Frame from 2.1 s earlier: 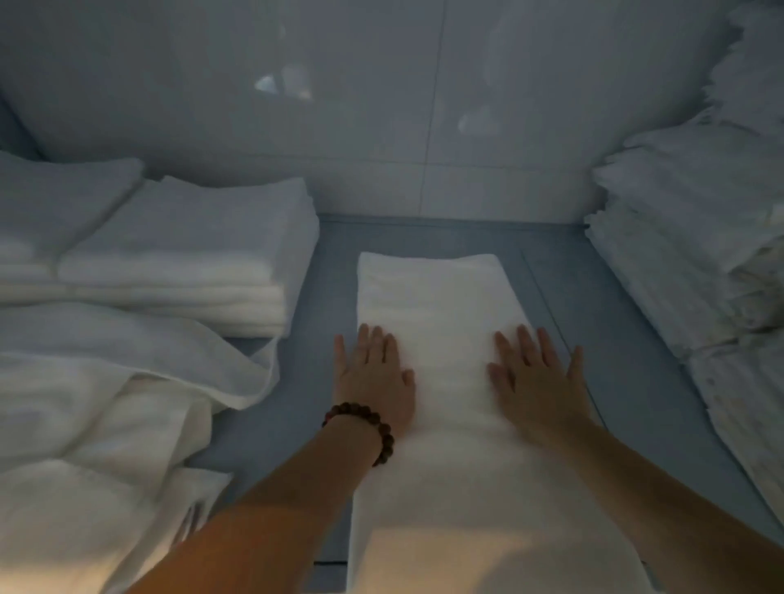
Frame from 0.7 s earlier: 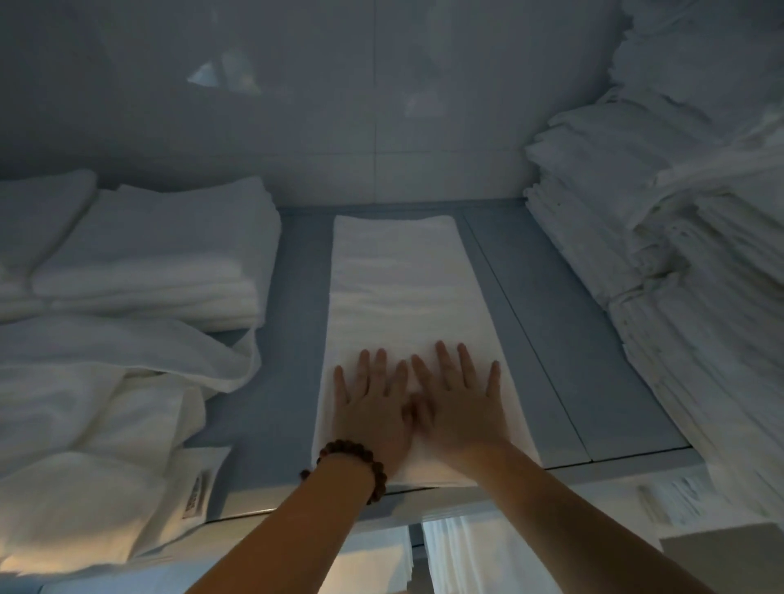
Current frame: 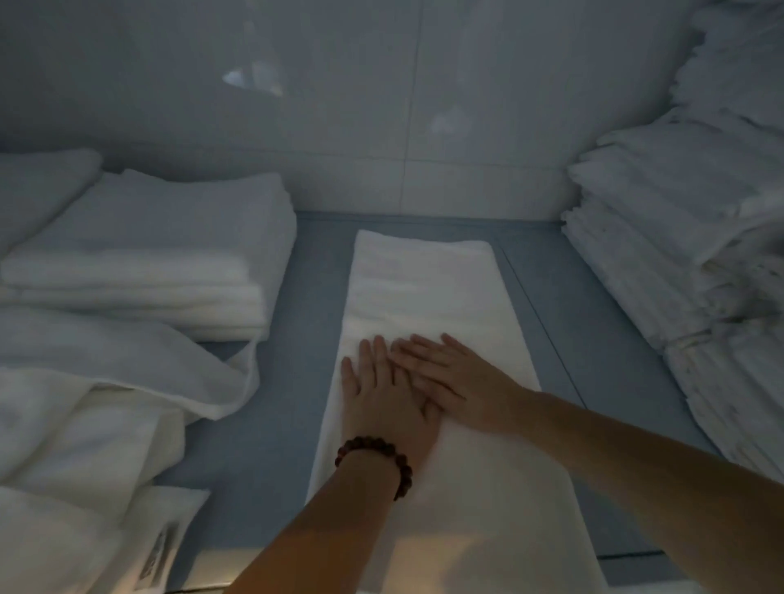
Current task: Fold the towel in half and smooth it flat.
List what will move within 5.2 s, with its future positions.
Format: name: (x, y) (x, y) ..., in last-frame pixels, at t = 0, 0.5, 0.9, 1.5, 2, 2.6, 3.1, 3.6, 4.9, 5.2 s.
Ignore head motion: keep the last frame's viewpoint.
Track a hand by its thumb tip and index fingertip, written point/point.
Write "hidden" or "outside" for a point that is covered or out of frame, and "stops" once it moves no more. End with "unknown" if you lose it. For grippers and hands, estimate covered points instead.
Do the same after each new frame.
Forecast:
white folded towel: (443, 386) (437, 366) (446, 355) (443, 386) (445, 397) (443, 420) outside hidden (474, 528) (457, 521)
left hand: (425, 381)/(392, 333) (425, 352)/(377, 310) (436, 358)/(400, 312) (439, 407)/(415, 348) outside/(441, 467) outside/(428, 547) outside unknown
right hand: (418, 378)/(394, 349) (385, 316)/(361, 298) (431, 266)/(429, 247) (451, 345)/(452, 311) (477, 528)/(467, 460) outside/(524, 538) outside unknown

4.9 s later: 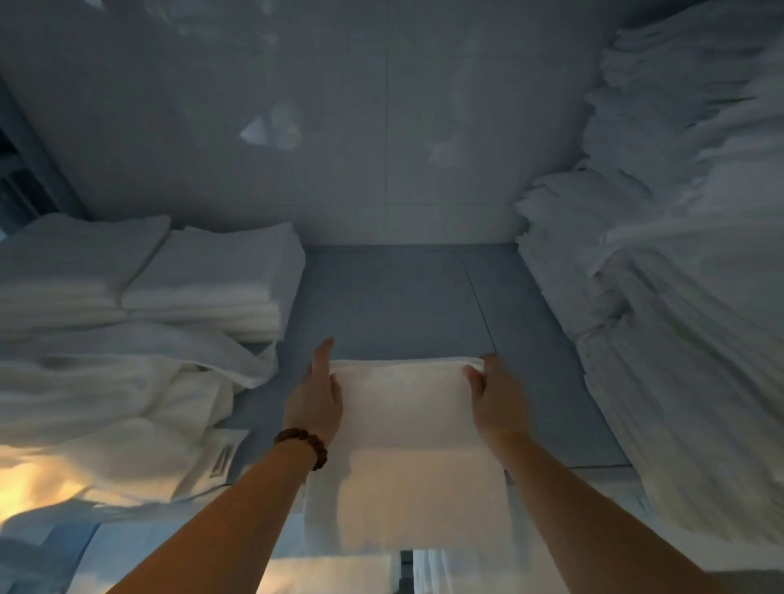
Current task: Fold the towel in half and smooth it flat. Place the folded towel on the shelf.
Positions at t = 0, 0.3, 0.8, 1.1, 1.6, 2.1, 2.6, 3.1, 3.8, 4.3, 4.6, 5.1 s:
white folded towel: (407, 447) (404, 456) (402, 454) (400, 421) (400, 399) (406, 407) (472, 383) (493, 341) (498, 335) (507, 334) stops
left hand: (331, 376)/(324, 337) (333, 381)/(326, 342) (392, 415)/(393, 376) (392, 380)/(388, 350) (400, 382)/(401, 353) (397, 427)/(384, 385) (480, 396)/(462, 360) (506, 349)/(489, 322) (479, 377)/(465, 348) (409, 366)/(390, 344) (309, 395)/(288, 374) (62, 447)/(48, 423)
right hand: (472, 361)/(480, 367) (462, 374)/(472, 362) (403, 404)/(402, 374) (404, 376)/(402, 349) (407, 389)/(411, 357) (410, 408)/(417, 374) (486, 391)/(492, 359) (512, 347)/(516, 321) (533, 364)/(536, 351) (490, 363)/(492, 350) (398, 374)/(405, 352) (171, 431)/(187, 401)

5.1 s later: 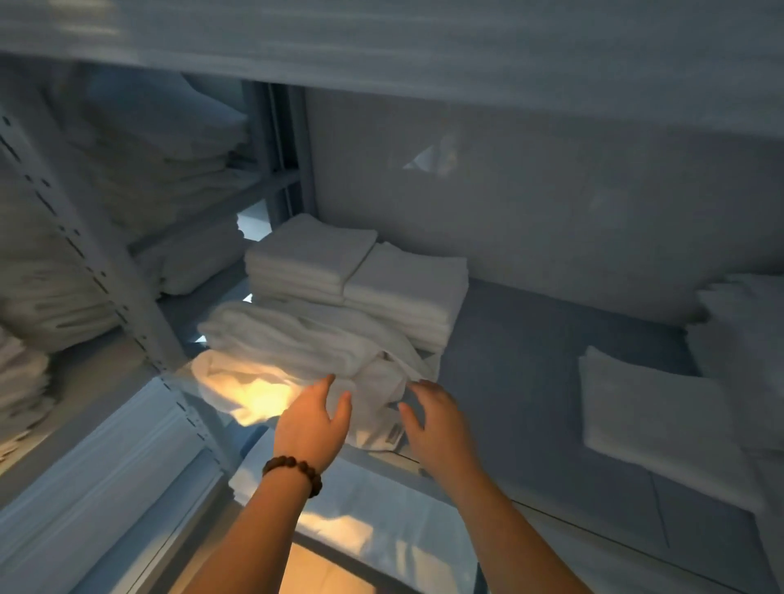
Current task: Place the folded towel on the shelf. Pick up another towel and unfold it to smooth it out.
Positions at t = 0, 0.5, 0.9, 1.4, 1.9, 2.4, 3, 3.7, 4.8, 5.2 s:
white towel with small tag: (312, 349) (312, 349) (312, 349) (313, 350) (321, 317) (350, 348) (381, 393) (368, 384) (427, 336) (551, 334)
left hand: (345, 389)/(331, 369) (233, 342)/(233, 326) (256, 314)/(255, 293) (260, 334)/(262, 332) (263, 264)/(254, 264) (315, 281)/(314, 283) (392, 347)/(397, 349) (327, 352)/(301, 300) (406, 247)/(412, 248) (531, 242)/(538, 241)
right hand: (402, 403)/(407, 385) (278, 362)/(289, 347) (307, 331)/(321, 306) (339, 338)/(344, 335) (367, 283)/(365, 278) (412, 287)/(412, 284) (416, 369)/(436, 341) (429, 349)/(434, 334) (533, 265)/(532, 256) (724, 272)/(716, 279)

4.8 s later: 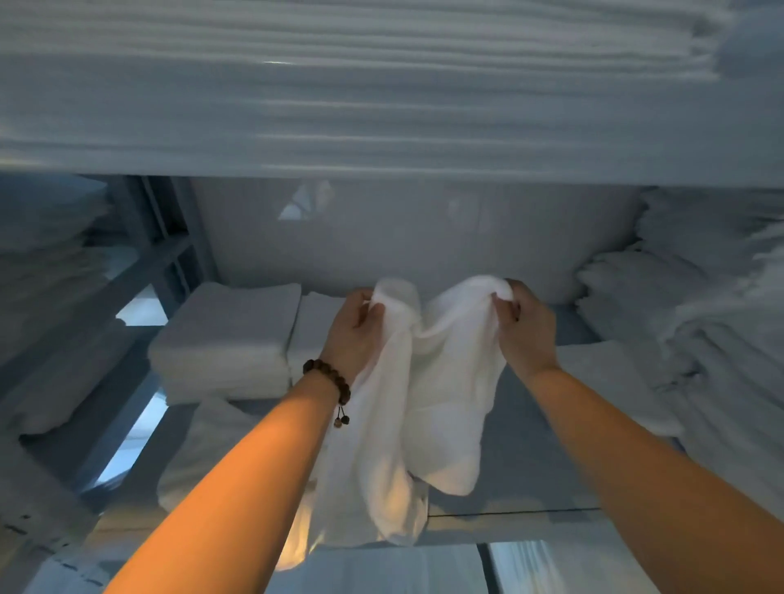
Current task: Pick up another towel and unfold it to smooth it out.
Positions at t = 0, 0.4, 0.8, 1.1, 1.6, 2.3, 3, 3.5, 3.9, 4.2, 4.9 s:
white towel with small tag: (410, 386) (535, 348) (572, 407) (560, 427) (543, 431) (542, 423) (516, 400) (532, 411) (538, 409) (523, 396) (522, 389)
left hand: (376, 305)/(382, 304) (494, 275)/(501, 273) (527, 344)/(524, 339) (535, 355)/(545, 355) (523, 378)/(525, 333) (453, 404)/(452, 408) (386, 331)/(390, 335) (499, 333)/(497, 326) (506, 322)/(505, 326) (475, 299)/(468, 310) (478, 293)/(477, 305)
right hand: (500, 295)/(493, 286) (641, 269)/(634, 274) (619, 360)/(608, 352) (562, 389)/(558, 350) (543, 362)/(541, 358) (617, 338)/(609, 338) (628, 370)/(622, 365) (505, 327)/(498, 325) (518, 356)/(522, 345) (550, 379)/(554, 385) (528, 373)/(532, 368)

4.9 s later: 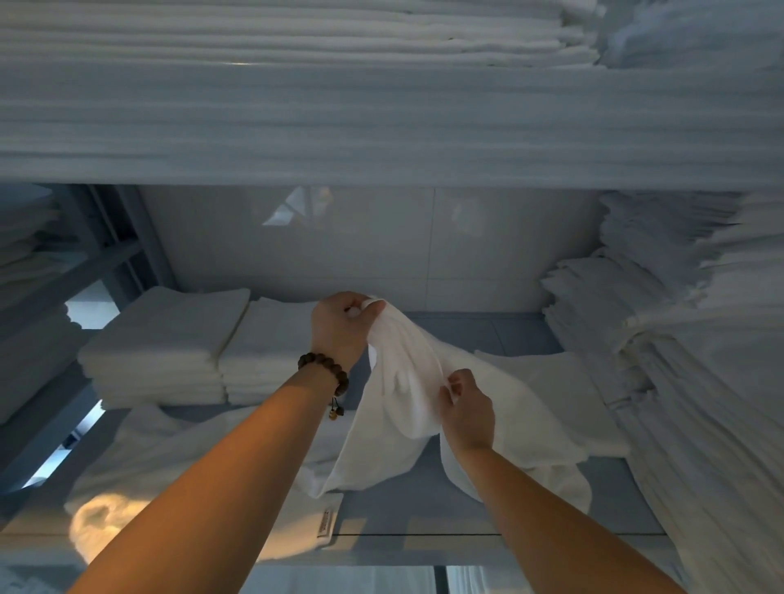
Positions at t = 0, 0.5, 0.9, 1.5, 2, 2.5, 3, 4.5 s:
white towel with small tag: (423, 404) (405, 401) (422, 398) (434, 420) (431, 399) (412, 425) (392, 450) (373, 492)
left hand: (375, 301)/(372, 314) (325, 318)/(323, 325) (401, 341)/(381, 319) (430, 307)/(425, 314) (412, 286)/(410, 298) (389, 358)/(405, 346) (404, 385)/(410, 379) (295, 340)/(308, 332)
right hand: (442, 386)/(449, 381) (470, 396)/(468, 396) (435, 332)/(437, 341) (445, 378)/(450, 375) (440, 430)/(457, 444) (436, 377)/(423, 360) (397, 374)/(407, 380) (364, 402)/(369, 412)

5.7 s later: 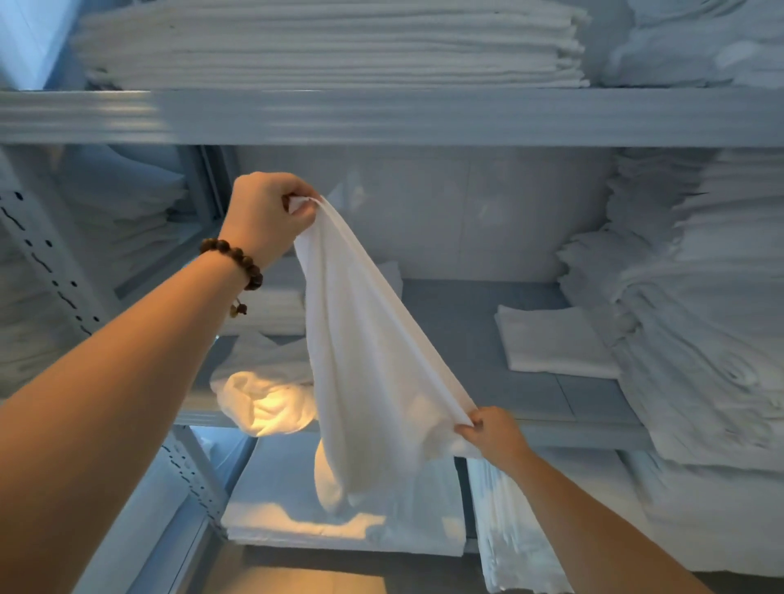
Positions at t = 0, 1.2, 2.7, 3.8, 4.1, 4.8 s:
white towel with small tag: (374, 374) (452, 412) (461, 450) (421, 381) (438, 392) (448, 383)
left hand: (309, 199)/(316, 194) (304, 336)/(312, 332) (479, 339)/(476, 333) (347, 285)/(358, 278) (363, 320)/(372, 317) (390, 313)/(406, 316)
right hand: (458, 428)/(471, 439) (619, 342)/(616, 343) (488, 344)/(477, 336) (514, 320)/(519, 312) (517, 317)/(523, 310) (544, 317)/(548, 309)

